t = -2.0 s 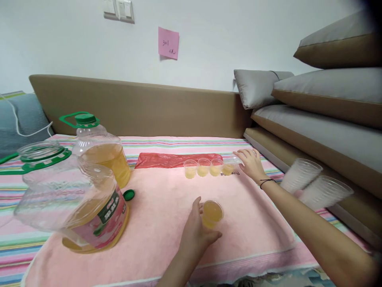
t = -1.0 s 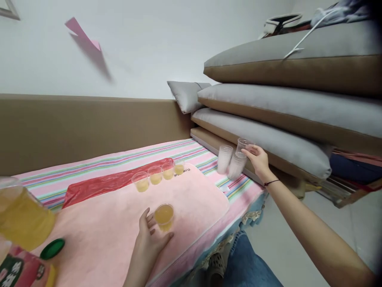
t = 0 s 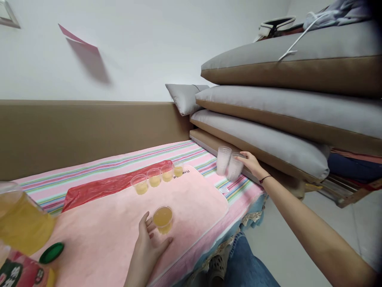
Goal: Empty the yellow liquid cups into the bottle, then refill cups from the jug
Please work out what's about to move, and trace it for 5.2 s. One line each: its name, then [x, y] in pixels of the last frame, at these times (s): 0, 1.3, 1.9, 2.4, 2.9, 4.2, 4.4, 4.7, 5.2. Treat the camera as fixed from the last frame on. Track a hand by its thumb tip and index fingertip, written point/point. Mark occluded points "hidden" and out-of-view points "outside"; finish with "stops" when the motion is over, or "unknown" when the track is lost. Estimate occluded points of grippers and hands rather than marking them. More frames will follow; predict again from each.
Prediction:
clear plastic cup: [178, 169] [179, 174] [179, 168] [177, 168] [176, 167] [172, 166] [178, 167] [185, 170] [232, 146]
left hand: [170, 231]/[149, 213] [163, 249]/[140, 223] [165, 247]/[142, 222] [165, 247]/[142, 221] [165, 248]/[142, 221] [166, 249]/[143, 221] [166, 249]/[143, 221] [166, 248]/[144, 220] [161, 237]/[139, 217]
right hand: [235, 156]/[239, 152] [177, 176]/[181, 169] [176, 172]/[178, 162] [177, 171]/[175, 162] [178, 171]/[173, 162] [174, 168]/[165, 165] [177, 171]/[174, 162] [176, 171]/[181, 164] [229, 150]/[234, 145]

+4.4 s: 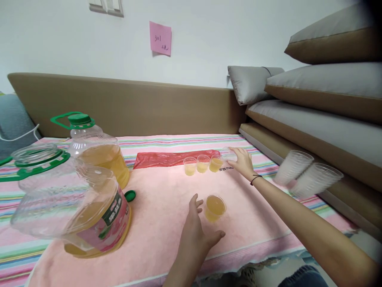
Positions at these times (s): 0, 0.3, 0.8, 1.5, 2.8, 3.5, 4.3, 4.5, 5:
clear plastic cup: [230, 155] [237, 161] [330, 147] [323, 168] hidden hidden hidden hidden hidden
clear plastic cup: [215, 163] [215, 163] [215, 163] [215, 163] [217, 164] [232, 158] [97, 166] [83, 163] [65, 171]
left hand: [222, 232]/[197, 196] [221, 231]/[197, 196] [218, 219]/[194, 191] [221, 218]/[196, 191] [202, 230]/[179, 198] [162, 223]/[163, 206] [83, 242]/outside [78, 245]/outside [73, 252]/outside
right hand: [228, 159]/[227, 149] [229, 159]/[234, 153] [326, 151]/[333, 147] [332, 159]/[343, 154] [213, 165]/[216, 158] [228, 159]/[229, 147] [56, 175]/[91, 148] [36, 172]/[74, 144] [10, 186]/[49, 155]

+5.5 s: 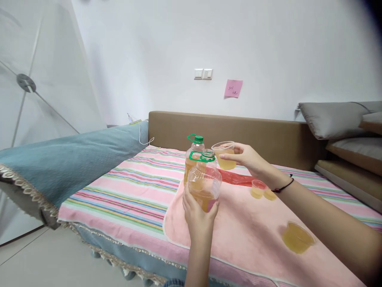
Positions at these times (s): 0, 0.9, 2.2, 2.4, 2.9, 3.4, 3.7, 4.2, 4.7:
clear plastic cup: [226, 155] [227, 154] [225, 151] [225, 150] [225, 148] [224, 147] [223, 145] [223, 143] [218, 140]
right hand: [219, 156]/[218, 149] [219, 155]/[217, 150] [219, 155]/[221, 154] [220, 155]/[220, 153] [219, 153]/[220, 151] [219, 152]/[218, 150] [217, 152]/[218, 149] [217, 152]/[214, 148] [214, 149]/[211, 144]

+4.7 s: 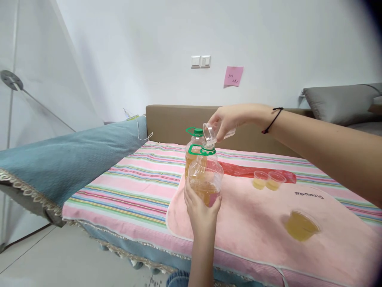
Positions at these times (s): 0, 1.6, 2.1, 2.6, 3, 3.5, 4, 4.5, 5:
clear plastic cup: [218, 132] [372, 195] outside outside outside outside outside outside hidden
clear plastic cup: [301, 226] [301, 226] [301, 226] [301, 226] [301, 226] [301, 226] [299, 218] [296, 214] [263, 164]
left hand: [216, 195]/[188, 177] [222, 188]/[185, 170] unknown
right hand: [214, 141]/[211, 137] [362, 199]/[357, 188] outside outside outside outside [304, 223]/[302, 203] [296, 214]/[294, 198] [261, 163]/[256, 150]

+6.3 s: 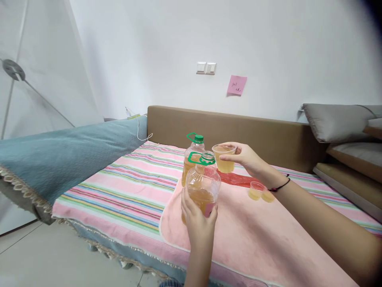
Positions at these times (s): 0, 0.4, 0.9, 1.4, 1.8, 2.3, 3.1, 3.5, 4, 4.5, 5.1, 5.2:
clear plastic cup: [224, 158] [224, 157] [225, 156] [225, 155] [225, 153] [225, 151] [225, 149] [225, 148] [224, 147] [222, 145] [217, 143] [216, 144]
right hand: [218, 157]/[217, 147] [217, 157]/[217, 147] [217, 158]/[216, 147] [217, 159]/[215, 147] [218, 158]/[215, 147] [217, 158]/[214, 147] [217, 158]/[213, 147] [216, 158]/[213, 146] [216, 158]/[212, 146] [216, 157]/[211, 145] [215, 157]/[208, 144] [214, 157]/[206, 144]

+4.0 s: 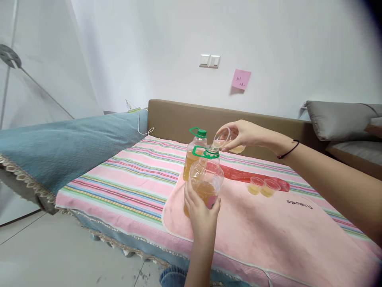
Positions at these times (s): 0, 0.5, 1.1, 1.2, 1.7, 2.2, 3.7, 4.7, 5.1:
clear plastic cup: [229, 140] [226, 139] [222, 137] [221, 137] [216, 138] [221, 136] [376, 222] outside outside
left hand: [214, 197]/[190, 179] [215, 197]/[190, 179] [214, 197]/[190, 179] [214, 198]/[190, 179] [214, 198]/[189, 179] [214, 197]/[190, 179] outside/[355, 208] outside outside
right hand: [221, 151]/[216, 139] [221, 151]/[215, 138] [220, 150]/[213, 137] [219, 150]/[211, 138] [212, 142]/[202, 142] [221, 140]/[209, 148] outside/[381, 221] outside outside

